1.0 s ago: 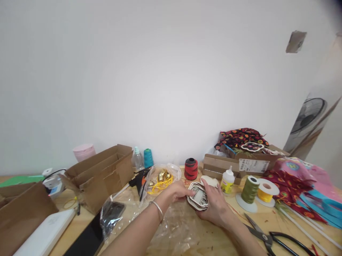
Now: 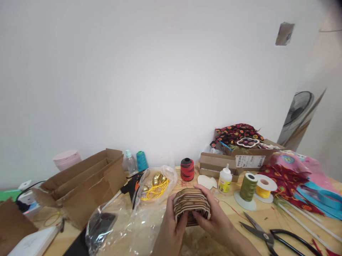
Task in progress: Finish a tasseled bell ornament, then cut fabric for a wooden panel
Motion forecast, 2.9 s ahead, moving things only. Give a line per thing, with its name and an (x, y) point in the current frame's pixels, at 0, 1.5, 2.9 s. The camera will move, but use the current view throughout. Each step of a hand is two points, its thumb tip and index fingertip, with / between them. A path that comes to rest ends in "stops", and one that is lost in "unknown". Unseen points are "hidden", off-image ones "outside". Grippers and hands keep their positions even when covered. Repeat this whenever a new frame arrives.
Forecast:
stack of wooden lattice frames: (191, 205) (188, 207) (112, 190)
left hand: (184, 205)/(180, 192) (181, 208)/(175, 195) (103, 186)/(107, 180)
right hand: (196, 212)/(194, 186) (191, 211)/(190, 191) (201, 192)/(190, 189)

